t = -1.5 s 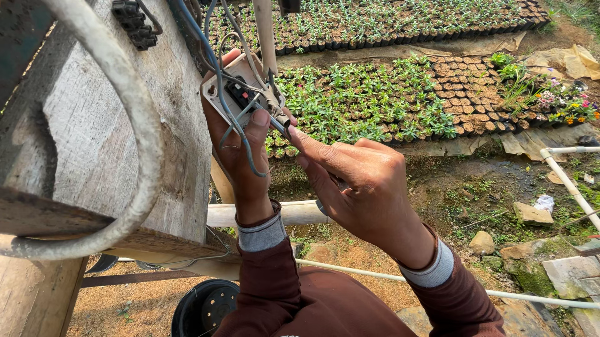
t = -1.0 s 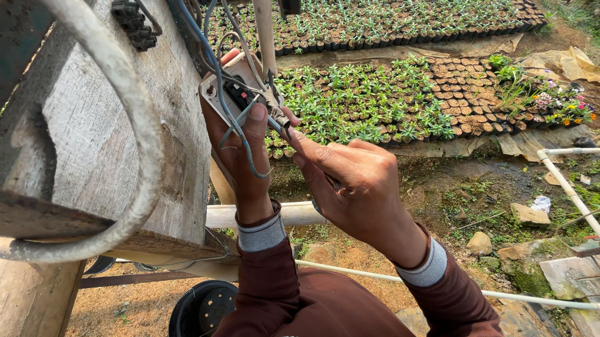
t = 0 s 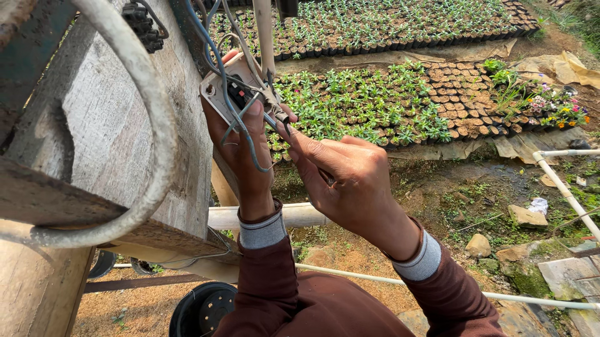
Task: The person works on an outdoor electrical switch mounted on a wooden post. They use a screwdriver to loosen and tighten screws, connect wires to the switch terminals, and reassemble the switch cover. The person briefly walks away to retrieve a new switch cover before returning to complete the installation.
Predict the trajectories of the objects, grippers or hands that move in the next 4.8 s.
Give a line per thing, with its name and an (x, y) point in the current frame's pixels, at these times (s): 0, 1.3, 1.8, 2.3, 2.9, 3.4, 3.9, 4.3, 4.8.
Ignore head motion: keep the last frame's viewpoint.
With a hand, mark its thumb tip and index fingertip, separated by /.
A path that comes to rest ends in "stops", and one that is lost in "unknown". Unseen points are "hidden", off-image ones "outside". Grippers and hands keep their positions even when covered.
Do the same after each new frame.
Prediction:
wired beige switch box: (236, 93) (233, 106) (232, 101) (233, 100) (235, 99) (232, 99) (229, 102) (233, 106) (235, 102)
metal T-handle screwdriver: (285, 135) (317, 148) (314, 151) (315, 154) (312, 160) stops
long blue wire: (232, 112) (191, 123) (196, 120) (197, 118) (194, 122) (184, 124) (186, 129) (199, 129) (199, 125)
short grey-blue wire: (237, 117) (203, 134) (206, 128) (206, 124) (198, 124) (190, 124) (195, 132) (207, 133) (207, 129)
left hand: (255, 95)/(232, 64) (219, 110)/(239, 95) (227, 107)/(217, 76) (227, 104)/(221, 76) (211, 102)/(233, 68) (208, 102)/(227, 69) (187, 104)/(217, 69) (213, 105)/(220, 69) (207, 94)/(222, 69)
right hand: (295, 154)/(283, 129) (320, 165)/(324, 136) (316, 168)/(320, 140) (314, 173)/(321, 145) (311, 178)/(316, 150) stops

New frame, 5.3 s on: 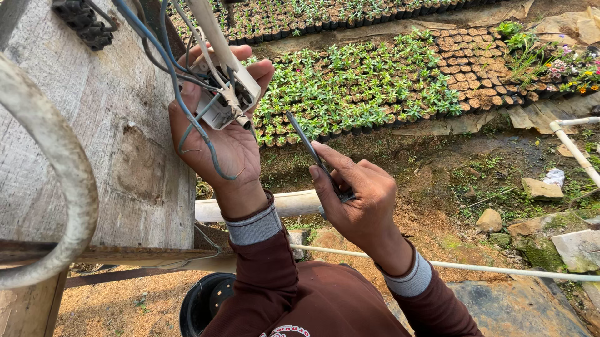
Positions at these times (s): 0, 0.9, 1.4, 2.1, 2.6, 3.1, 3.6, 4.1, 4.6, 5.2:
wired beige switch box: (225, 92) (151, 112) hidden hidden hidden hidden hidden hidden hidden hidden
metal T-handle screwdriver: (313, 153) (305, 168) (354, 233) (395, 302) outside outside outside outside outside outside
left hand: (186, 87)/(210, 55) (132, 104)/(135, 69) unknown
right hand: (313, 171)/(316, 143) (304, 180)/(310, 157) (355, 244)/(354, 235) (390, 326)/(396, 293) outside/(413, 326) outside outside outside outside outside

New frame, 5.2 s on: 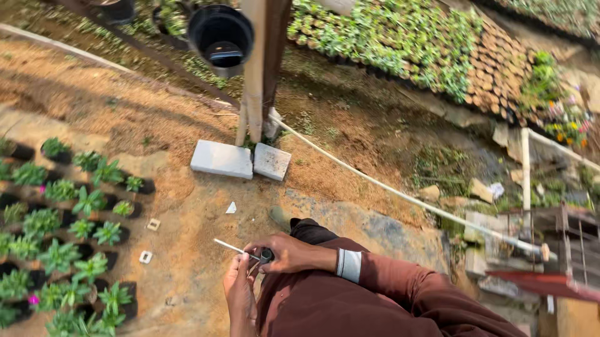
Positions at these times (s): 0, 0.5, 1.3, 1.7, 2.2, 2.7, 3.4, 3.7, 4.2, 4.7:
metal T-handle screwdriver: (244, 252) (268, 224) (345, 211) (398, 190) (402, 229) (363, 263) (335, 314) (335, 314) (335, 314) hidden
square white switch box: outside outside outside outside outside outside outside (362, 336) (377, 273) (363, 203)
left hand: (245, 251)/(253, 244) (246, 202)/(256, 207) (345, 179)/(349, 186) (421, 159)/(415, 167) (422, 210)/(411, 220) (388, 263)/(376, 267) (353, 317)/(350, 313) (365, 271)/(359, 270) (360, 262)/(364, 256) (351, 212)/(349, 195)
right hand: (261, 270)/(246, 250) (287, 240)/(292, 217) (374, 245)/(381, 224) (412, 233)/(429, 219) (430, 255)/(425, 250) (315, 309)/(309, 306) (311, 330)/outside outside/(350, 324) (376, 272)/(366, 266) (375, 195)/(355, 199)

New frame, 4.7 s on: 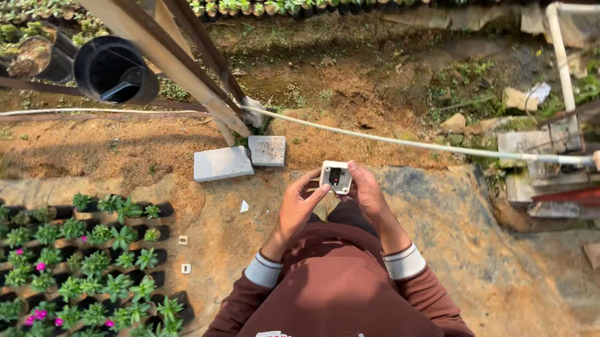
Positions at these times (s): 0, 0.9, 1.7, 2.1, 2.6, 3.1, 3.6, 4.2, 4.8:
square white switch box: (336, 177) (269, 127) (189, 32) outside outside outside outside outside outside
left hand: (328, 189)/(326, 171) (268, 133)/(245, 107) (199, 51)/(189, 20) outside outside outside outside outside outside
right hand: (353, 163)/(335, 172) (291, 122)/(278, 112) (220, 59)/(213, 42) outside outside outside outside outside outside

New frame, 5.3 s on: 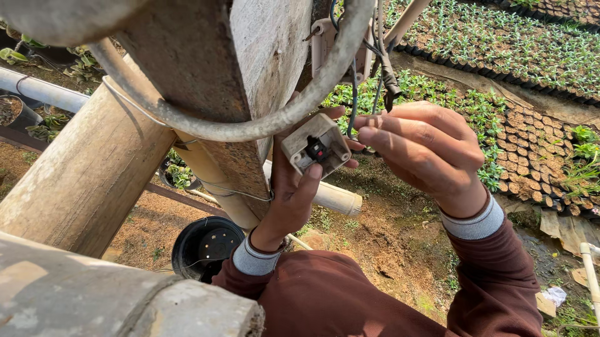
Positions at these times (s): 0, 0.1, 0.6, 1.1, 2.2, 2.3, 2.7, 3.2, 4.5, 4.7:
square white switch box: (316, 148) (313, 153) (319, 135) (324, 137) (324, 131) (325, 131) (325, 128) (325, 128) (313, 134) (317, 137)
short grey-blue wire: (378, 96) (374, 96) (379, 97) (385, 96) (377, 85) (378, 85) (378, 89) (375, 90) (366, 89) (366, 88)
left hand: (319, 161)/(304, 106) (320, 158)/(307, 108) (328, 144)/(313, 99) (333, 143)/(319, 99) (348, 147)/(317, 92) (349, 149)/(319, 96) (350, 154)/(318, 102) (348, 150)/(322, 99) (335, 128)/(317, 91) (340, 129)/(322, 93)
right hand: (360, 139)/(356, 132) (356, 147)/(351, 139) (361, 147)/(355, 140) (360, 144)/(357, 132) (374, 152)/(344, 124) (372, 151)/(348, 126) (366, 142)/(365, 130) (351, 139)/(364, 128) (351, 142)/(358, 142) (361, 146)/(366, 139)

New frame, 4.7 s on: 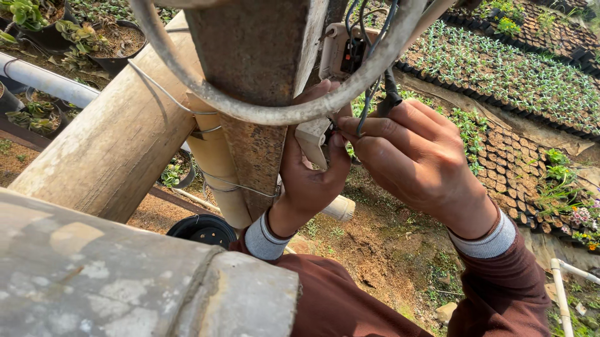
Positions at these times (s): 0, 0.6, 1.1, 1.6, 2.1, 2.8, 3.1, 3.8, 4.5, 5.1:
square white switch box: (315, 140) (314, 138) (323, 136) (326, 139) (327, 139) (338, 138) (337, 140) (342, 142) (343, 152) (343, 152)
long blue wire: (366, 105) (354, 103) (356, 105) (356, 106) (357, 107) (361, 108) (361, 110) (361, 113) stops
left hand: (338, 134)/(323, 98) (334, 140)/(311, 104) (349, 161)/(311, 103) (352, 164)/(318, 106) (346, 157)/(321, 111) (355, 161)/(326, 107) (351, 162)/(322, 111) (357, 156)/(335, 101) (365, 161)/(343, 104) (369, 167)/(337, 108)
right hand: (358, 152)/(365, 145) (353, 144)/(347, 135) (362, 136)/(353, 133) (371, 150)/(358, 126) (372, 155)/(356, 131) (383, 148)/(367, 124) (377, 149)/(365, 126) (361, 152)/(363, 132) (363, 158)/(363, 135) (366, 149)/(365, 134)

